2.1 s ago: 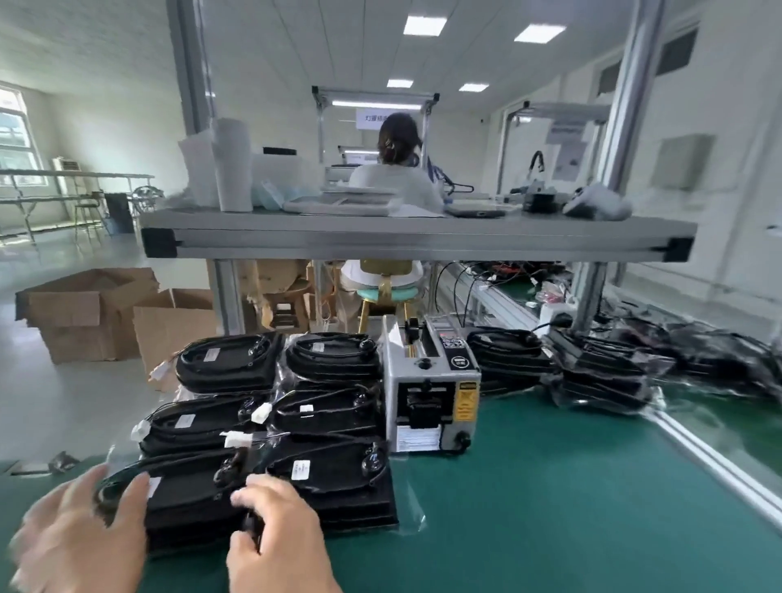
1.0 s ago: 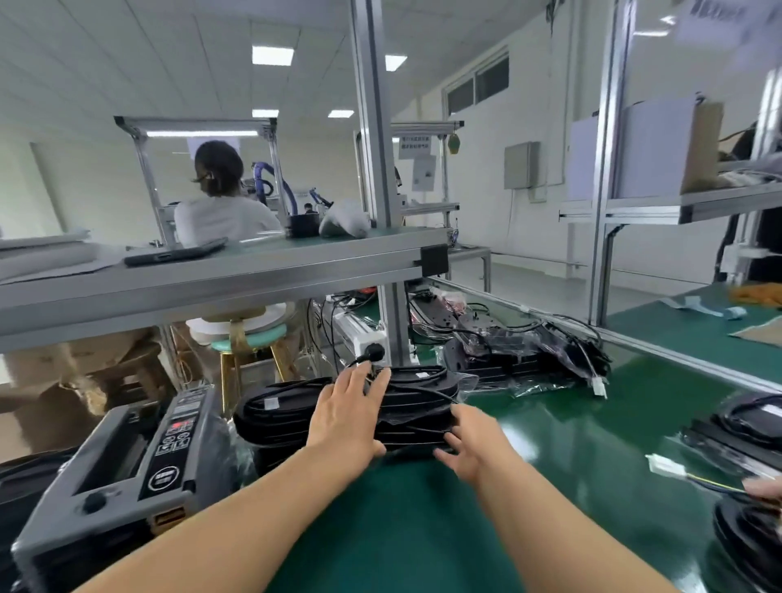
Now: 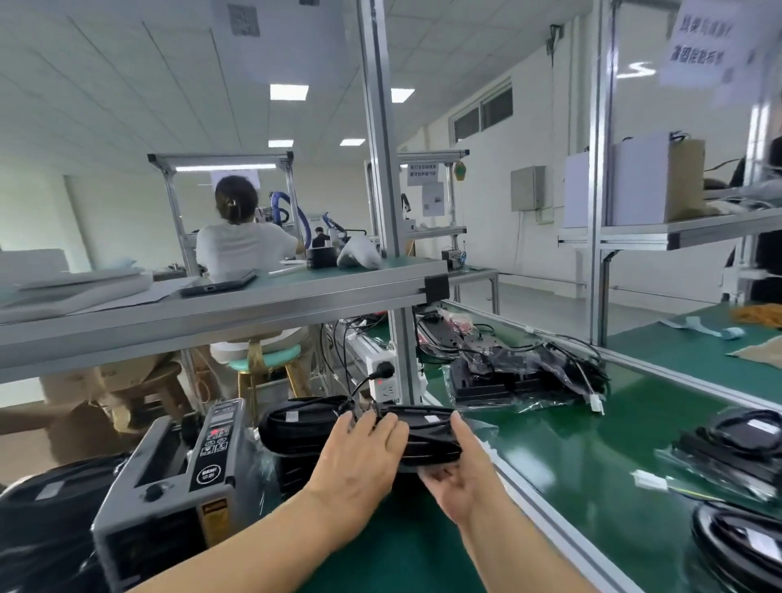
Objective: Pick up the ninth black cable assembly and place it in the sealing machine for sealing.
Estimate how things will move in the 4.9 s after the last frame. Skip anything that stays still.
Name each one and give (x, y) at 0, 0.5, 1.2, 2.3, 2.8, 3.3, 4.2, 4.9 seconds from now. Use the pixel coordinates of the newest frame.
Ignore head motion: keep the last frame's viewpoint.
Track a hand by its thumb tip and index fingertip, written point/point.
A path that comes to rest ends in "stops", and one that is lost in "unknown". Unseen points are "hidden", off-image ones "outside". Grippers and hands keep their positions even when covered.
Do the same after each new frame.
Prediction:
black cable assembly with plastic film and white connector: (413, 438) outside outside outside outside outside outside outside
left hand: (385, 457)/(398, 410) outside outside (186, 589)/outside outside (153, 589)/outside (158, 541)/(146, 552) outside
right hand: (440, 415)/(428, 429) outside/(371, 549) outside outside unknown

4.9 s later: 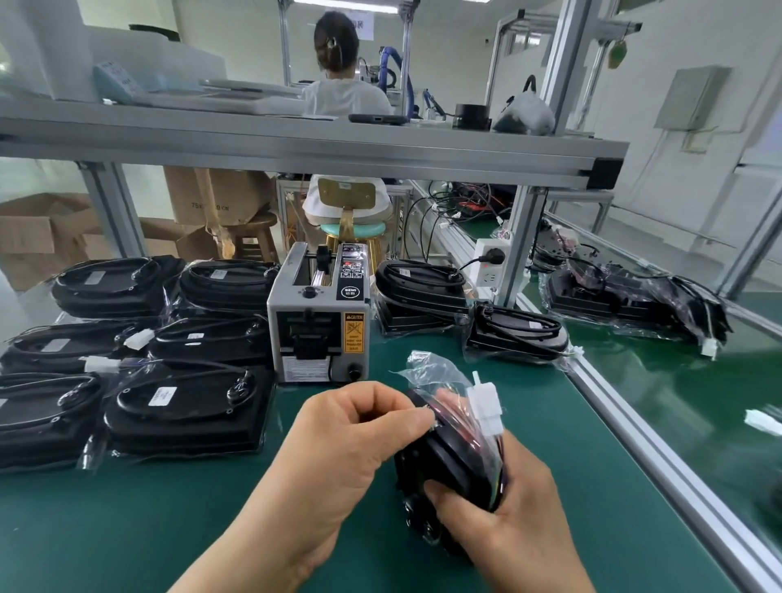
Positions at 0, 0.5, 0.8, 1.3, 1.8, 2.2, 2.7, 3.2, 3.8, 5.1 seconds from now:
black cable assembly with plastic film and white connector: (446, 462) (446, 465) (446, 466) (443, 465) (443, 465) (443, 465) (435, 470) (402, 500) (387, 481) (392, 471)
left hand: (444, 424)/(425, 430) (450, 423)/(436, 422) (443, 421)/(430, 427) (429, 419)/(411, 412) (436, 402)/(399, 420) (439, 418)/(403, 412) (439, 425)/(402, 422) (396, 471)/(393, 410) (396, 499)/(398, 412) (347, 429)/(396, 378)
right hand: (429, 500)/(419, 420) (431, 497)/(417, 419) (432, 500)/(418, 416) (431, 500)/(413, 413) (430, 500)/(416, 412) (429, 497)/(415, 410) (423, 495)/(410, 437) (424, 506)/(419, 411) (461, 443)/(479, 374) (397, 536)/(413, 436)

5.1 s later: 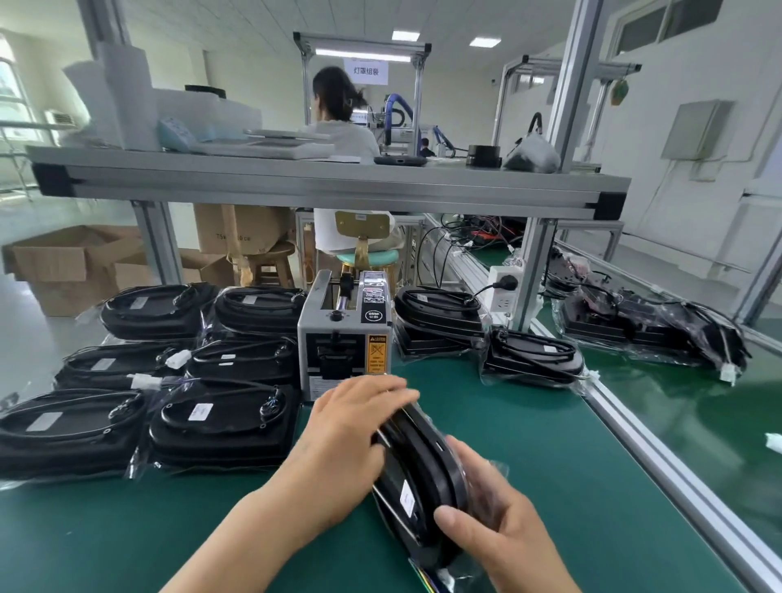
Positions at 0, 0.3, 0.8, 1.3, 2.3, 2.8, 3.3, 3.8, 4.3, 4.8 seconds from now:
black cable assembly with plastic film and white connector: (418, 483) (400, 462) (393, 445) (400, 449) (401, 457) stops
left hand: (375, 442)/(421, 395) (327, 363)/(331, 371) (337, 352)/(338, 355) (386, 405)/(384, 425) (413, 416)/(404, 431) (410, 417)/(400, 432) (412, 417)/(403, 428) (410, 424)/(402, 427) (412, 406)/(395, 410) (411, 427)/(398, 405)
right hand: (425, 544)/(437, 451) (395, 518)/(424, 441) (386, 511)/(416, 425) (391, 500)/(420, 425) (395, 500)/(416, 430) (448, 454)/(417, 424) (409, 480)/(421, 444) stops

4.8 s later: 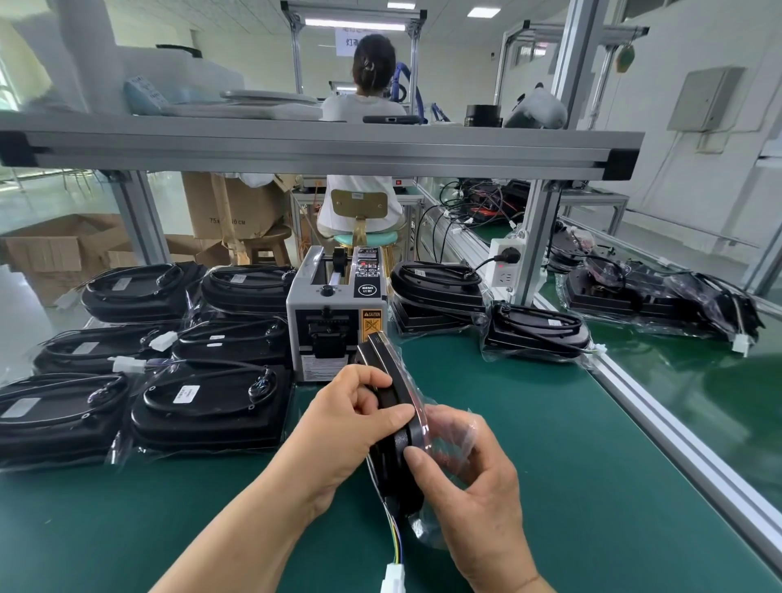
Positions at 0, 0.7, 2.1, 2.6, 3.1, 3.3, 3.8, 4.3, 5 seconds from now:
black cable assembly with plastic film and white connector: (395, 434) (393, 437) (392, 472) (390, 469) (392, 474) stops
left hand: (407, 403)/(393, 381) (405, 386)/(392, 383) (317, 339)/(319, 347) (333, 327)/(328, 332) (357, 355)/(349, 370) (374, 360)/(365, 368) (382, 360)/(378, 367) (384, 363)/(376, 369) (392, 364)/(378, 371)
right hand: (408, 455)/(420, 419) (405, 459)/(420, 417) (359, 403)/(365, 382) (362, 401)/(363, 381) (364, 413)/(360, 404) stops

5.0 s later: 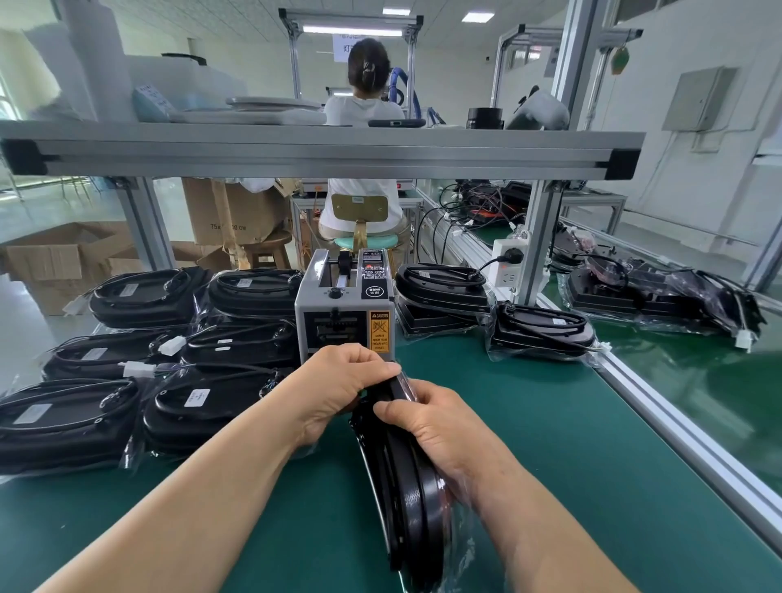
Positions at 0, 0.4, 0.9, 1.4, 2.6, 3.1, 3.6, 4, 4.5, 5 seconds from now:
black cable assembly with plastic film and white connector: (403, 474) (404, 473) (408, 472) (427, 455) (450, 461) (452, 456) (453, 457) (450, 459) (450, 461) (437, 467)
left hand: (402, 364)/(389, 371) (382, 370)/(384, 371) (394, 375)/(381, 353) (389, 383)/(379, 368) (436, 446)/(422, 417) (334, 343)/(339, 350) (338, 328)/(338, 331) (330, 343)/(326, 344) (336, 327)/(331, 331) (356, 325)/(346, 340)
right hand: (373, 411)/(370, 406) (370, 413)/(367, 403) (356, 413)/(372, 397) (406, 446)/(405, 398) (475, 444)/(475, 371) (459, 420)/(469, 360) (464, 444)/(467, 364) (459, 443)/(461, 368) (458, 451)/(455, 369) (472, 429)/(444, 374)

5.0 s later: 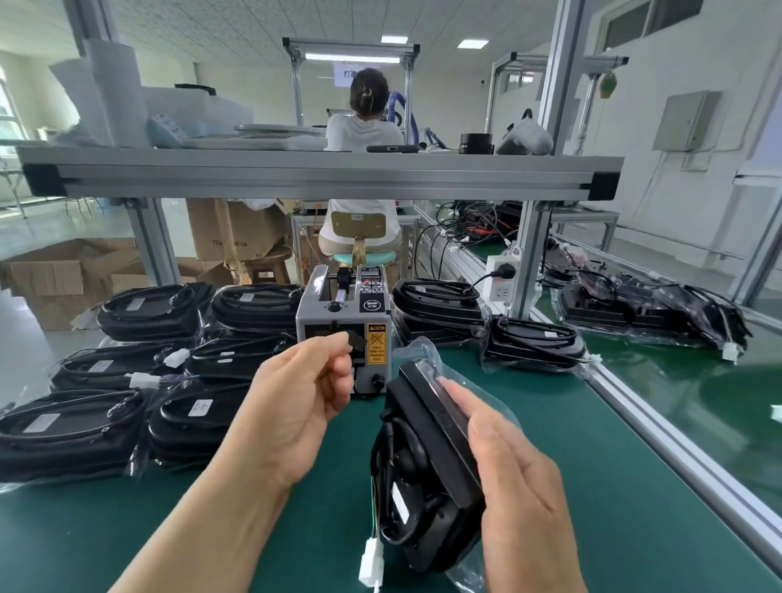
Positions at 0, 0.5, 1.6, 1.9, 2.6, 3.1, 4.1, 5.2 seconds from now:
black cable assembly with plastic film and white connector: (428, 465) (419, 474) (410, 477) (410, 478) (412, 477) (415, 476) (413, 478) (388, 465)
left hand: (354, 335)/(344, 349) (427, 417)/(420, 425) (419, 425)/(404, 438) (416, 427)/(402, 442) (420, 408)/(390, 393) (430, 430)/(394, 395) (435, 424)/(394, 395) (403, 538)/(381, 476)
right hand: (459, 429)/(434, 379) (461, 434)/(417, 397) (445, 438)/(405, 396) (445, 439)/(405, 395) (454, 437)/(412, 393) (457, 434)/(416, 393) (463, 437)/(420, 392) (382, 545)/(430, 456)

